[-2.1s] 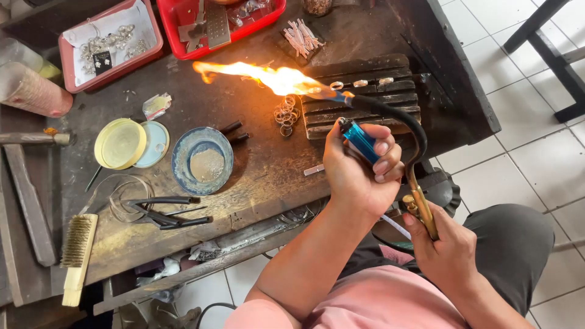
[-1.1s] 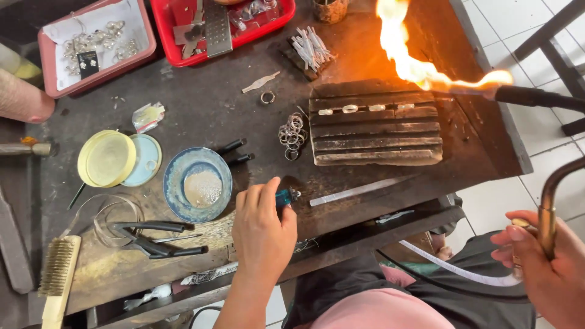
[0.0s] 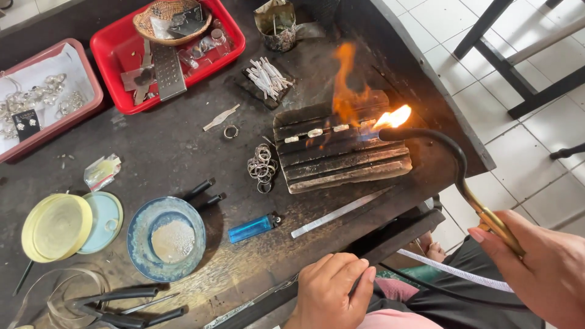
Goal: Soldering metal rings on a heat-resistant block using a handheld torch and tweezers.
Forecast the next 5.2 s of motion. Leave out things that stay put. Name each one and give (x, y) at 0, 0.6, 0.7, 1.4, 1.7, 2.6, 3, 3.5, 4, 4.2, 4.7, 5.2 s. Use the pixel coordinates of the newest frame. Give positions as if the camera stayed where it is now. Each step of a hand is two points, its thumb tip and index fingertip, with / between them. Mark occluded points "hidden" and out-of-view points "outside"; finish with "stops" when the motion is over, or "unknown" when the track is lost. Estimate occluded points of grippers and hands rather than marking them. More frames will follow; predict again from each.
brass gas torch with curved black neck: (461, 183) (506, 171) (500, 170) (494, 174) (477, 175) (503, 181) (503, 187) (493, 181) (484, 180) (479, 179) (498, 183) (475, 172)
left hand: (371, 266)/(368, 267) (370, 264)/(368, 265) (371, 264)/(368, 265) (390, 267)/(366, 290) (446, 297)/(432, 289) (445, 284)/(430, 276) stops
right hand: (480, 234)/(492, 240) (515, 228)/(527, 225) (513, 230)/(523, 230) (506, 233)/(512, 237) (492, 229)/(507, 232) (505, 241)/(512, 238) (506, 248)/(510, 243) (499, 239)/(503, 241) (490, 237)/(500, 238) (488, 237)/(498, 238) (503, 245)/(511, 243) (491, 231)/(500, 228)

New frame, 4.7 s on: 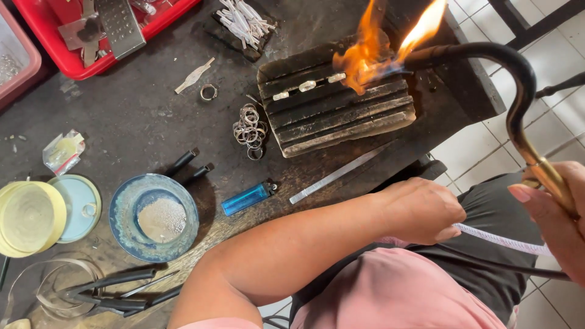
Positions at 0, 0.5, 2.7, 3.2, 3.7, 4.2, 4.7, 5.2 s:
brass gas torch with curved black neck: (515, 126) (492, 116) hidden (501, 103) (502, 95) (512, 110) (490, 118) (514, 109)
right hand: (517, 192)/(524, 189) (507, 179)/(516, 174) unknown

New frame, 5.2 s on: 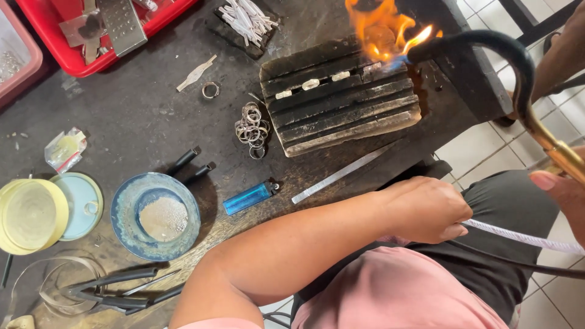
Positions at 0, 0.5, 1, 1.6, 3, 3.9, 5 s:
brass gas torch with curved black neck: (523, 108) (507, 120) (516, 126) (527, 109) (542, 106) hidden (507, 112)
steel tweezers: (340, 173) (340, 173) (340, 173) (340, 173) (304, 216) (291, 199) (302, 197)
left hand: (463, 230)/(439, 223) (461, 229)/(440, 223) (467, 232)/(438, 225) (477, 227)/(445, 217) (300, 229)/(299, 229) (304, 191)/(291, 179) (313, 188)/(303, 179)
right hand: (534, 167)/(548, 177) (523, 184)/(542, 171) (531, 190)/(544, 180) (541, 175)/(553, 171) (550, 169)/(560, 181) unknown

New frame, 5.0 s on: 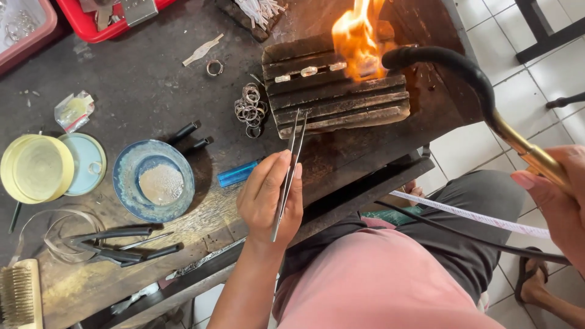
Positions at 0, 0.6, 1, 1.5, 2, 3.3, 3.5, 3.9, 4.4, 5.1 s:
brass gas torch with curved black neck: (490, 115) (480, 109) (496, 104) (513, 98) (510, 102) (452, 112) (471, 98) (504, 115) (488, 119) (501, 98)
right hand: (520, 176)/(533, 165) (516, 164)/(538, 159) unknown

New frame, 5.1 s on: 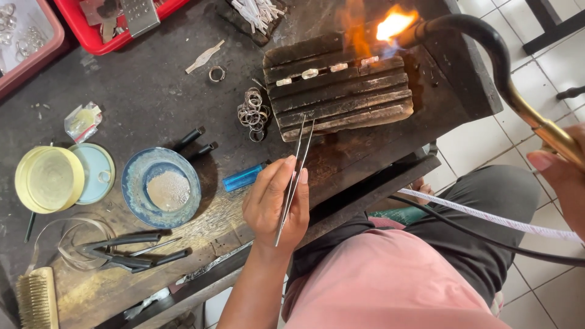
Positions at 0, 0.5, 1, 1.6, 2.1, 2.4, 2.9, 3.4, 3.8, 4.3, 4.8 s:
brass gas torch with curved black neck: (507, 91) (548, 102) (487, 118) (487, 91) (536, 106) (507, 112) (461, 113) (496, 85) (526, 104) (507, 108) (456, 107)
right hand: (530, 151)/(544, 155) (554, 165)/(563, 168) (532, 176)/(542, 165) (520, 149)/(536, 149) (545, 169)/(556, 166) (539, 169)/(550, 165) (508, 163)/(522, 160) (524, 144)/(541, 145) (542, 166)/(558, 178) (545, 166)/(558, 153) (508, 155)/(517, 155)

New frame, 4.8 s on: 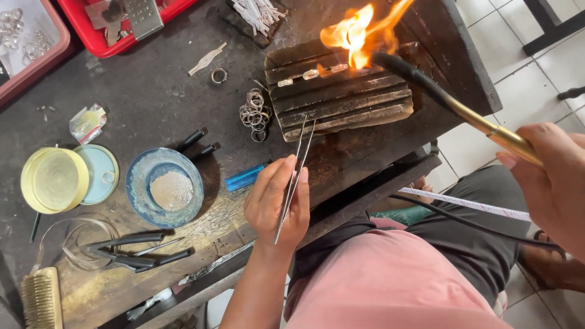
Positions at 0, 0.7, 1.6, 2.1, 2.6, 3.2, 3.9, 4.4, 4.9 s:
brass gas torch with curved black neck: (455, 107) (519, 106) (511, 97) (544, 124) (537, 119) (528, 126) (502, 119) (474, 120) hidden
steel tweezers: (293, 180) (292, 181) (293, 182) (288, 183) (280, 200) (276, 201) (275, 201) (275, 201) (281, 201)
left hand: (304, 172)/(294, 162) (303, 170)/(293, 161) (304, 173)/(294, 163) (300, 172)/(290, 160) (292, 190)/(282, 177) (290, 190)/(277, 178) (289, 190)/(276, 177) (289, 190)/(276, 177) (292, 189)/(283, 177)
right hand: (508, 154)/(517, 153) (538, 162)/(548, 162) (532, 157)/(543, 156) (544, 176)/(550, 168) (532, 175)/(537, 164) (518, 179)/(527, 180) (517, 175)/(527, 164) (501, 170)/(511, 167) unknown

